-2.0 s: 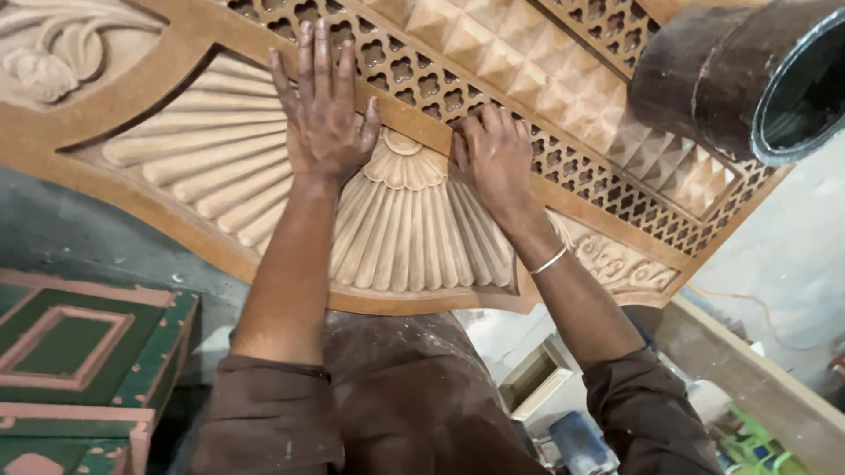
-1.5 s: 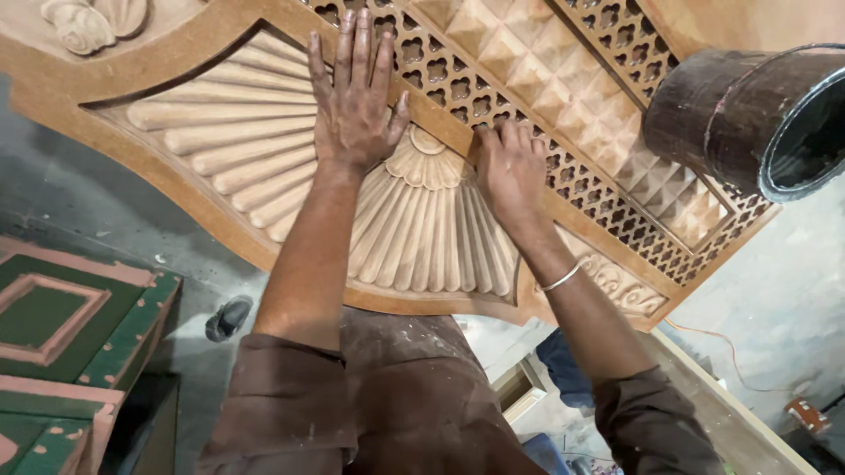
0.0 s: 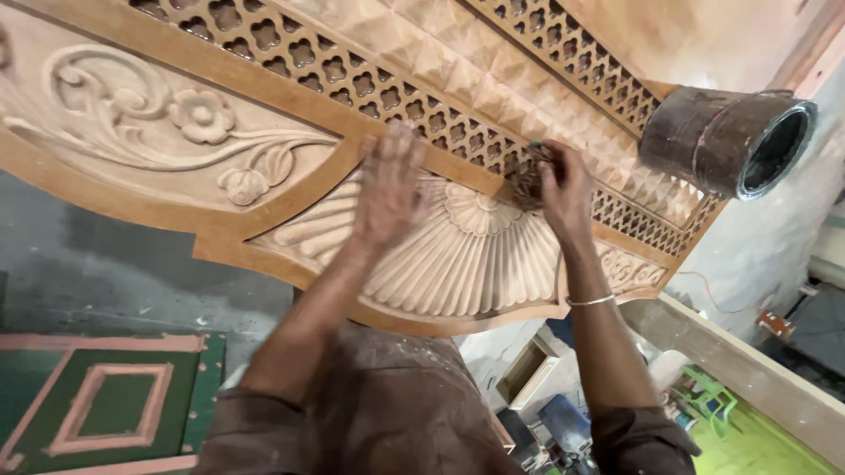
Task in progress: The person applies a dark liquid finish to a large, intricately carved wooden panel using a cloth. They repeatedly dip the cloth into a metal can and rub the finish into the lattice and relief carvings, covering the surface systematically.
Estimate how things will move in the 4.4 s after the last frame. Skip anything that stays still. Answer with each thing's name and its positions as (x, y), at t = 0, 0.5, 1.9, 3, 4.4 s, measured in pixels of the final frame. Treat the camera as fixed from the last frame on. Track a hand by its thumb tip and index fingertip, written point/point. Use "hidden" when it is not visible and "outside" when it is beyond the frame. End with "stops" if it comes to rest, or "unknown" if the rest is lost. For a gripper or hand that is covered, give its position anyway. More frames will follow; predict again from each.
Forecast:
stained patterned cloth: (528, 178) (436, 127) (361, 124) (356, 95) (211, 70)
left hand: (434, 182)/(420, 131) (363, 138)/(343, 78) (344, 129)/(319, 71) (333, 130)/(307, 74) (127, 162)/(82, 100)
right hand: (541, 162)/(541, 144) (437, 147)/(434, 124) (362, 86)/(367, 76) (374, 100)/(359, 78) (231, 103)/(207, 38)

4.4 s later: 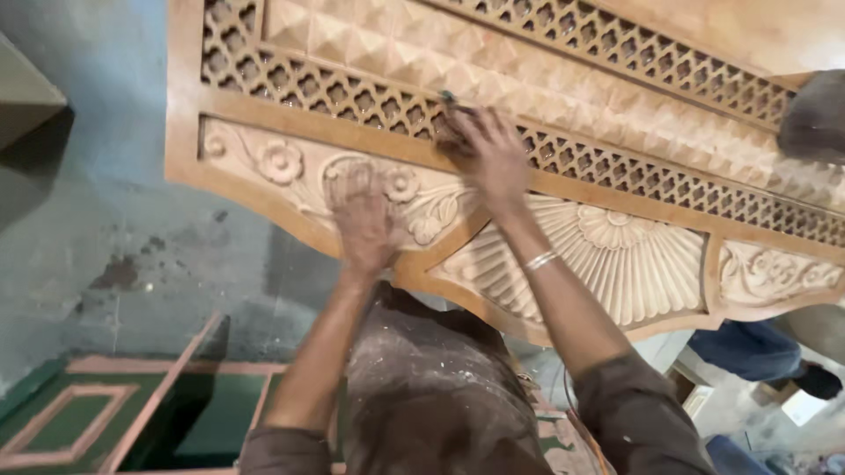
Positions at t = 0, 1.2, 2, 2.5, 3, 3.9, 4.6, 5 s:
stained patterned cloth: (452, 128) (514, 163) (669, 379) outside (688, 466) outside outside outside
left hand: (392, 203)/(372, 165) (314, 187)/(281, 150) (670, 386)/(659, 371) (705, 465)/(698, 446) (721, 457)/(708, 433) outside outside outside
right hand: (461, 149)/(453, 107) (519, 177)/(524, 145) (683, 386)/(670, 376) outside/(783, 469) (724, 465)/(704, 443) outside outside outside

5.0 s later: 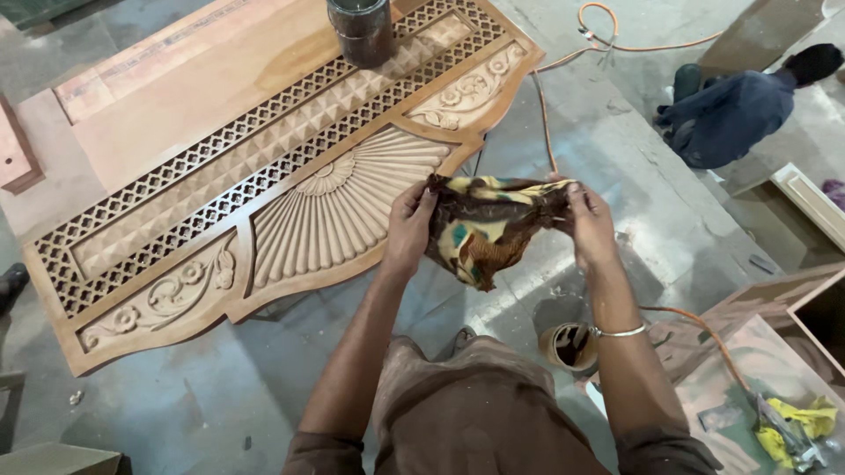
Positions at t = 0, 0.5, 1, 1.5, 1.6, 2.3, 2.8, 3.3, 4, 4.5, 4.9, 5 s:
stained patterned cloth: (491, 224) (520, 235) (477, 249) (461, 251) (462, 250) (516, 287) (473, 289) (471, 289) (444, 213) (414, 138) (392, 95) (393, 93)
left hand: (433, 190)/(447, 191) (417, 245)/(407, 245) (394, 207)/(394, 218) (349, 223)/(352, 231) (358, 242)/(362, 241) (469, 248)/(484, 241) (426, 278)/(434, 278) (460, 273)/(462, 265) (427, 195)/(427, 189) (404, 141)/(397, 145) (379, 99)/(385, 101) (382, 98)/(381, 103)
right hand: (574, 189)/(555, 186) (679, 148)/(661, 160) (606, 203)/(562, 192) (573, 220)/(563, 204) (540, 225)/(530, 218) (573, 288)/(548, 291) (493, 261)/(483, 254) (507, 254)/(496, 246) (454, 194)/(440, 199) (422, 122)/(413, 124) (403, 85)/(394, 84) (405, 84)/(395, 78)

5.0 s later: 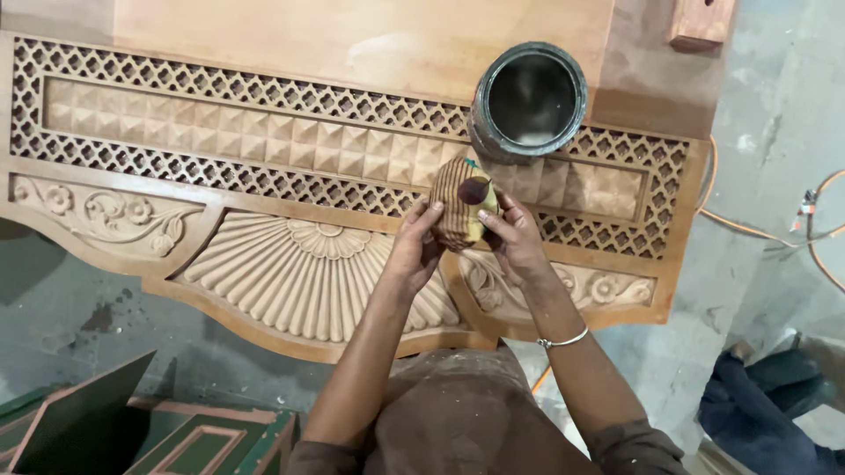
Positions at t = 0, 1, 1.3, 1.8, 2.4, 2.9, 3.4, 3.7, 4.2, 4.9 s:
stained patterned cloth: (463, 203) (490, 194) (543, 125) (567, 92) (594, 55) (586, 69) (516, 194) (545, 187) (573, 200) (625, 210)
dark metal can: (527, 103) (527, 103) (527, 103) (535, 112) (545, 40) (533, 32) (514, 78) hidden hidden hidden
left hand: (441, 206)/(445, 193) (469, 195)/(451, 176) (489, 137)/(457, 120) (490, 116)/(475, 71) (501, 57)/(479, 6) (496, 21)/outside (429, 121)/(414, 96) (417, 124)/(403, 96) (430, 133)/(422, 104) (435, 133)/(426, 102)
right hand: (483, 211)/(488, 180) (498, 202)/(494, 177) (548, 123)/(537, 106) (517, 110)/(522, 111) (588, 26)/(587, 42) (603, 58)/(587, 29) (514, 195)/(512, 183) (530, 191)/(538, 179) (570, 207)/(572, 197) (622, 216)/(617, 203)

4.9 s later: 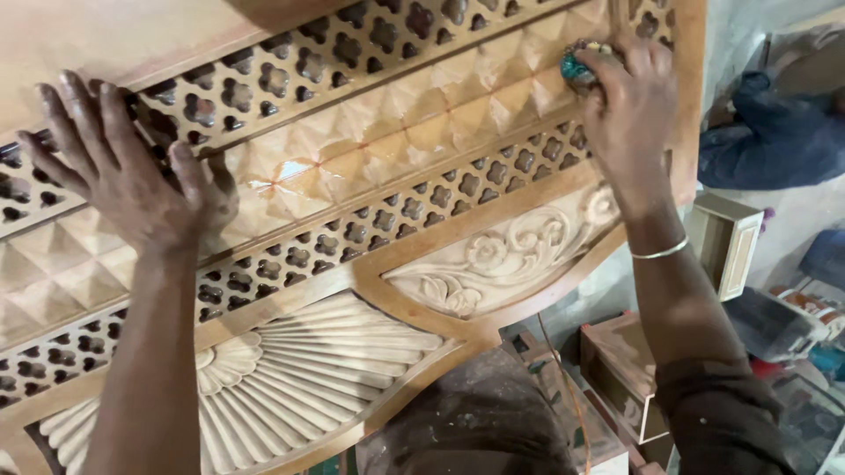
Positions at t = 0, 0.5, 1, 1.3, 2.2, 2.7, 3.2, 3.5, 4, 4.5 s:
stained patterned cloth: (584, 66) (110, 263) (140, 267) (7, 312) outside outside outside outside outside outside
left hand: (171, 137)/(100, 81) (14, 289)/outside outside outside outside outside outside outside outside outside
right hand: (581, 80)/(563, 60) (142, 279)/(99, 257) (152, 278)/(117, 265) (62, 317)/outside outside outside outside outside outside outside

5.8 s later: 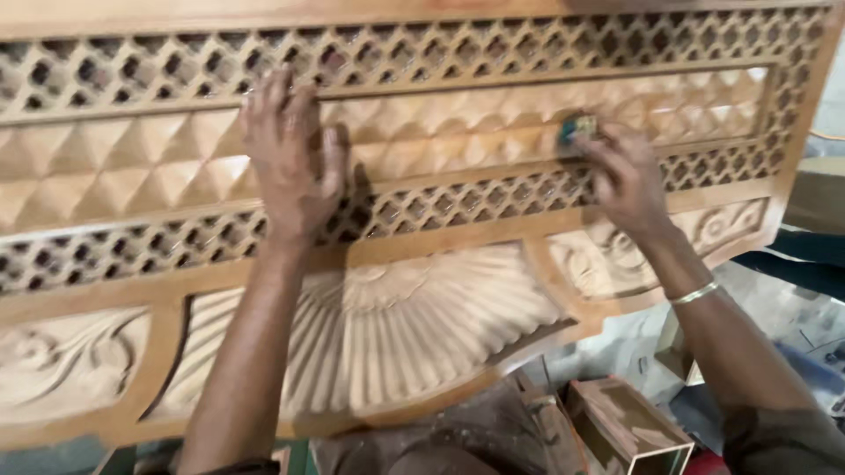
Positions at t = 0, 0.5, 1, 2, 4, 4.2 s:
stained patterned cloth: (578, 133) (677, 8) outside (595, 124) (605, 115) (588, 131)
left hand: (328, 126)/(301, 79) (457, 2)/outside (456, 10)/outside unknown

